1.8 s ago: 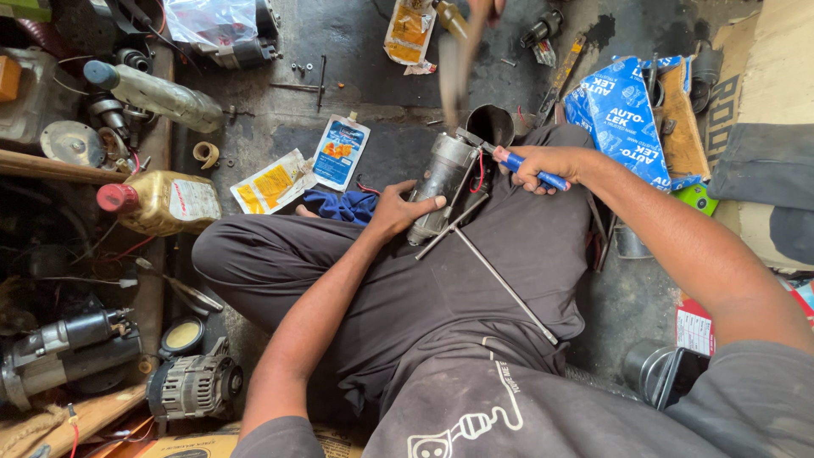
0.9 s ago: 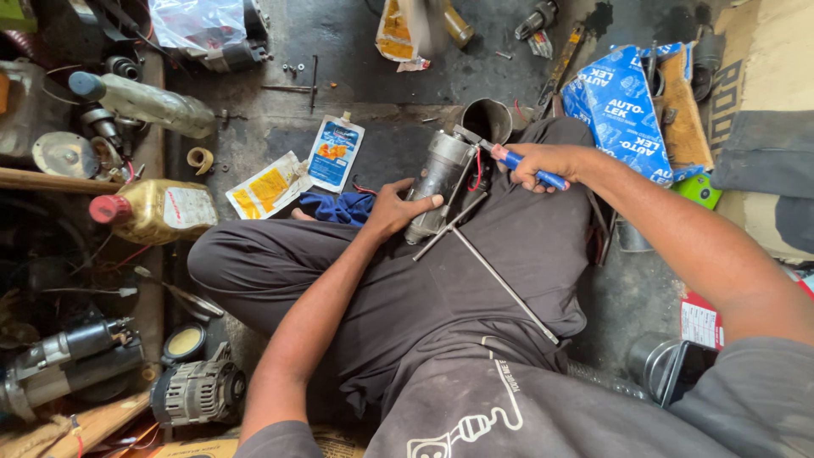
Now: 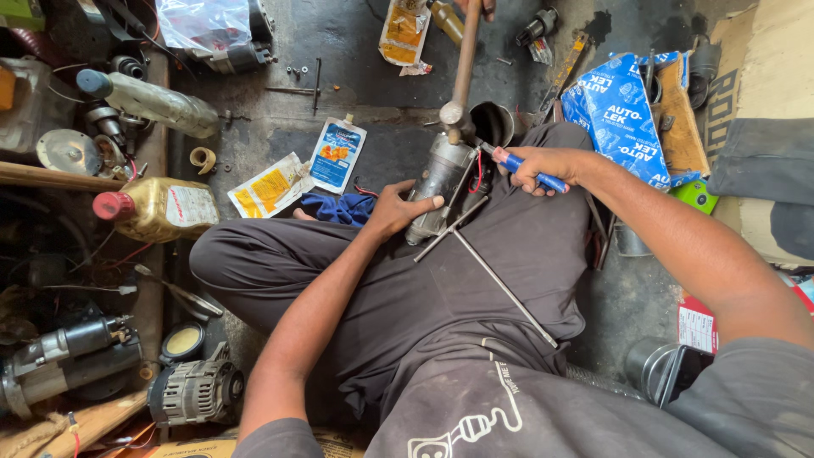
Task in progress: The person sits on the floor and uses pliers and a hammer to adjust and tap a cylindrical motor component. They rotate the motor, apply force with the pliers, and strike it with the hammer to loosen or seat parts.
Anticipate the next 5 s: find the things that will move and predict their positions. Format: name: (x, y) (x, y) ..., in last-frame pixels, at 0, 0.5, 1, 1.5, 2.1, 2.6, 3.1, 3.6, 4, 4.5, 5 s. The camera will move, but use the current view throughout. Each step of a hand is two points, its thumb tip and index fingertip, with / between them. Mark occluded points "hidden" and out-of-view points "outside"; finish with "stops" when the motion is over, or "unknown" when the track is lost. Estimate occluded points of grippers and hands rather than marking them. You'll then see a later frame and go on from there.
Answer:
starter motor: (440, 187) (441, 187) (440, 187) (441, 187) (450, 190) (452, 166) stops
blue-handled pliers: (509, 160) (511, 161) (509, 160) (510, 160) (517, 192) (531, 138) (516, 137) (516, 140) stops
left hand: (439, 201)/(418, 185) (438, 201)/(422, 185) (438, 201)/(420, 185) (439, 201)/(418, 185) (457, 225)/(434, 172) (466, 180)/(446, 152) (456, 174)/(440, 150) (456, 175)/(437, 147) (456, 176)/(438, 150) (457, 177)/(430, 141) (457, 177)/(432, 140)
right hand: (528, 189)/(504, 171) (528, 188)/(505, 171) (528, 188)/(504, 170) (527, 188)/(505, 170) (530, 223)/(508, 181) (550, 170)/(525, 153) (536, 167)/(517, 154) (534, 170)/(514, 155) stops

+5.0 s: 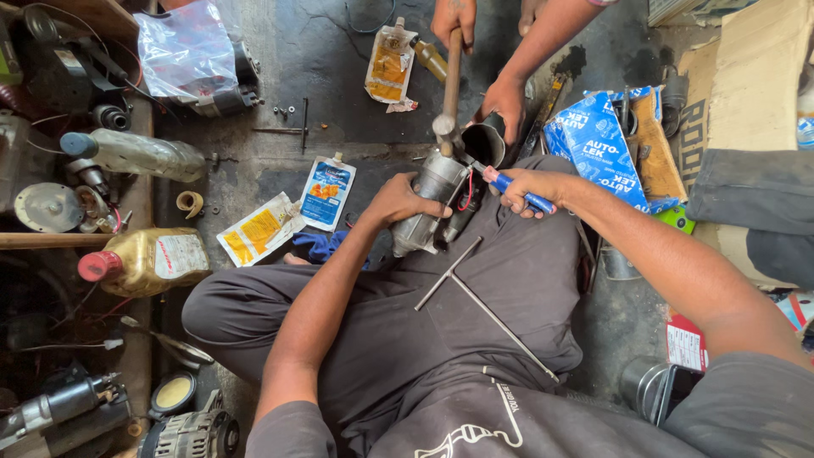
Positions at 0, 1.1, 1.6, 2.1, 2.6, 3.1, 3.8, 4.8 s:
starter motor: (431, 201) (416, 207) (396, 232) (342, 223) (360, 226) (372, 227) (395, 228) (332, 206)
blue-handled pliers: (499, 181) (471, 213) (456, 217) (373, 142) (328, 136) stops
left hand: (443, 214)/(417, 178) (429, 234)/(397, 184) (411, 255)/(363, 211) (378, 247)/(315, 212) (390, 251)/(333, 208) (398, 245)/(349, 206) (412, 242)/(368, 206) (381, 226)/(323, 201)
right hand: (515, 207)/(497, 193) (485, 242)/(470, 191) (470, 236)/(448, 199) (384, 168)/(385, 147) (365, 235)/(364, 205) (378, 239)/(373, 213) (409, 235)/(405, 217) (450, 159)/(499, 130)

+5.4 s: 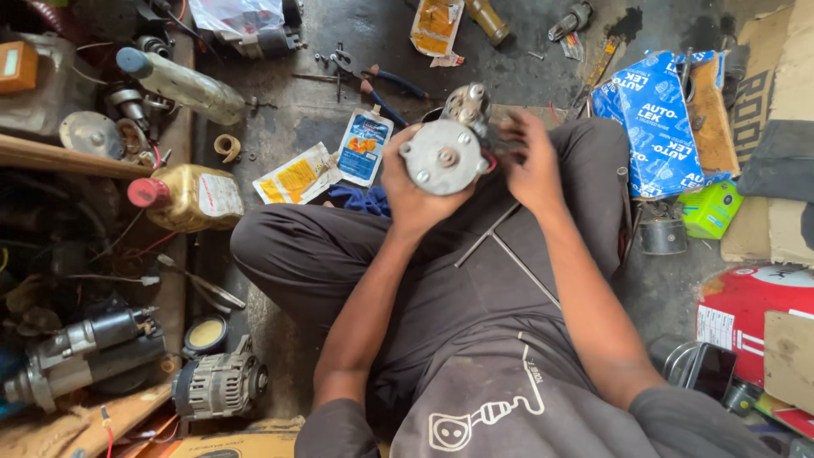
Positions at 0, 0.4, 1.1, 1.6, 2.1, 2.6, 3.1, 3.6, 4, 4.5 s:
starter motor: (446, 153) (461, 127) (470, 119) (475, 114) (477, 112) (481, 117) (482, 114) (476, 113) (469, 116) (480, 113)
left hand: (475, 174)/(414, 130) (498, 152)/(433, 113) (502, 151)/(439, 118) (474, 116)/(474, 89) (472, 115)/(467, 108) (492, 151)/(481, 102) (496, 152)/(461, 89) (498, 152)/(451, 87) (496, 154)/(445, 90) (487, 146)/(452, 71)
right hand: (501, 156)/(512, 112) (493, 159)/(503, 119) (516, 123)/(494, 87) (485, 124)/(491, 95) (486, 125)/(482, 108) (499, 130)/(495, 110) (492, 125)/(502, 105) (482, 119)/(488, 98) (473, 122)/(484, 106) (539, 143)/(544, 108)

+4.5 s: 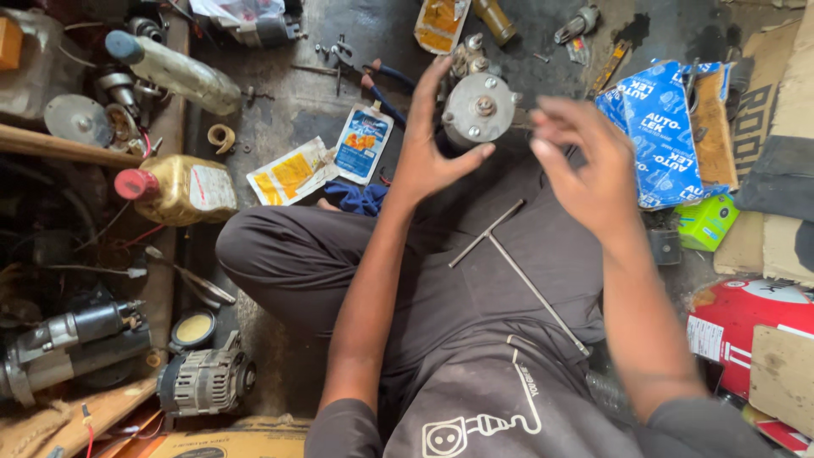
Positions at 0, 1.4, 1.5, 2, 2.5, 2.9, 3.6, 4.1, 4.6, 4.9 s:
starter motor: (478, 108) (475, 107) (474, 108) (472, 109) (478, 109) (473, 108) (434, 125) (406, 148) (461, 199) (455, 199)
left hand: (485, 143)/(450, 63) (489, 110)/(471, 100) (490, 123)/(473, 88) (496, 151)/(477, 97) (496, 142)/(474, 89) (492, 143)/(442, 84) (420, 147)/(426, 112) (363, 145)/(406, 135) (443, 183)/(467, 183) (400, 167)/(437, 168)
right hand: (539, 142)/(546, 106) (502, 115)/(496, 95) (501, 118)/(501, 92) (484, 119)/(489, 102) (473, 117)/(495, 100) (487, 119)/(493, 104) (475, 182)/(463, 147) (453, 146)/(495, 58) (534, 184)/(536, 165) (504, 203)/(491, 183)

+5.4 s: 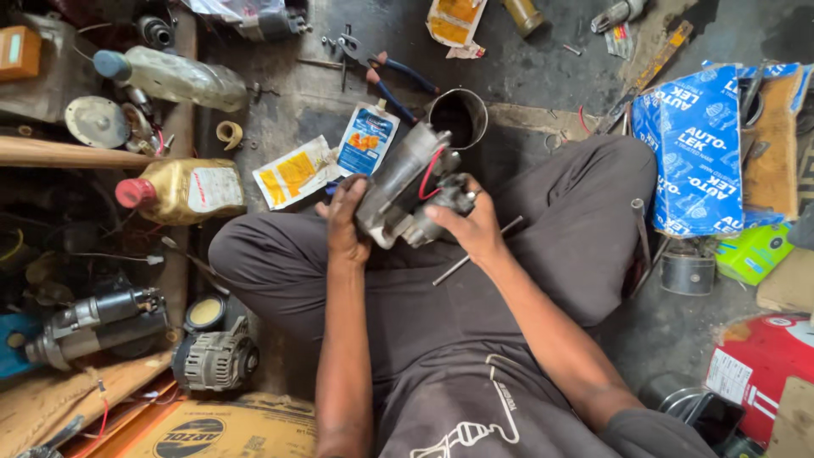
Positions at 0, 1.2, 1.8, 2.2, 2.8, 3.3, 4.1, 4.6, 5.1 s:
starter motor: (410, 188) (395, 183) (391, 184) (402, 182) (394, 184) (396, 185) (397, 184) (402, 184) (406, 178)
wooden-handled hammer: hidden hidden hidden (594, 2) (525, 43) (525, 43) (525, 43) (480, 58) (431, 131)
left hand: (356, 189)/(360, 181) (346, 174)/(350, 169) (344, 168)/(350, 164) (350, 166)/(353, 166) (348, 172)/(351, 170) (344, 174)/(348, 176) (347, 172)/(352, 169) (350, 170)/(353, 169) (352, 170)/(358, 173)
right hand: (430, 212)/(441, 187) (423, 209)/(425, 178) (494, 175)/(511, 143) (613, 13)/outside (417, 195)/(422, 173) (421, 202)/(422, 171) (515, 123)/(507, 106) (523, 64)/(508, 30) (458, 149)/(463, 104)

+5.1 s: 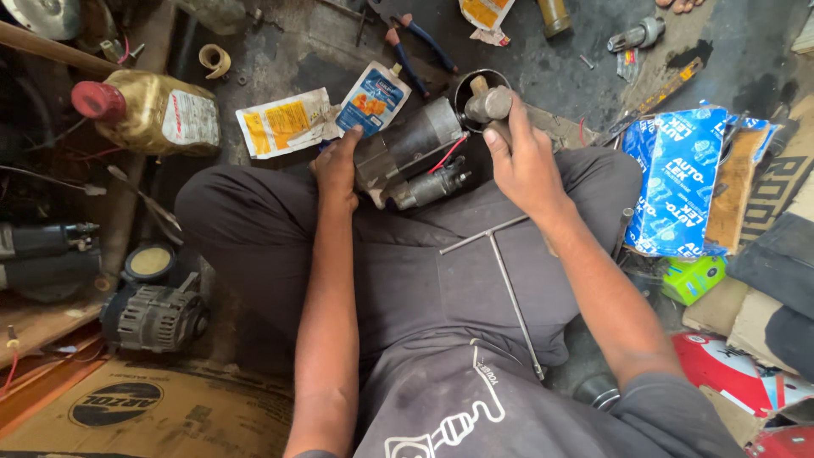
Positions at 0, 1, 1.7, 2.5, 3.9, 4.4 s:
wooden-handled hammer: (490, 104) (512, 104) (531, 96) (509, 102) (543, 94) (557, 96)
right hand: (489, 132)/(508, 86) (512, 131)/(530, 85) (517, 126)/(527, 86) (513, 133)/(538, 87) (538, 124)/(557, 91) (557, 101)/(570, 82)

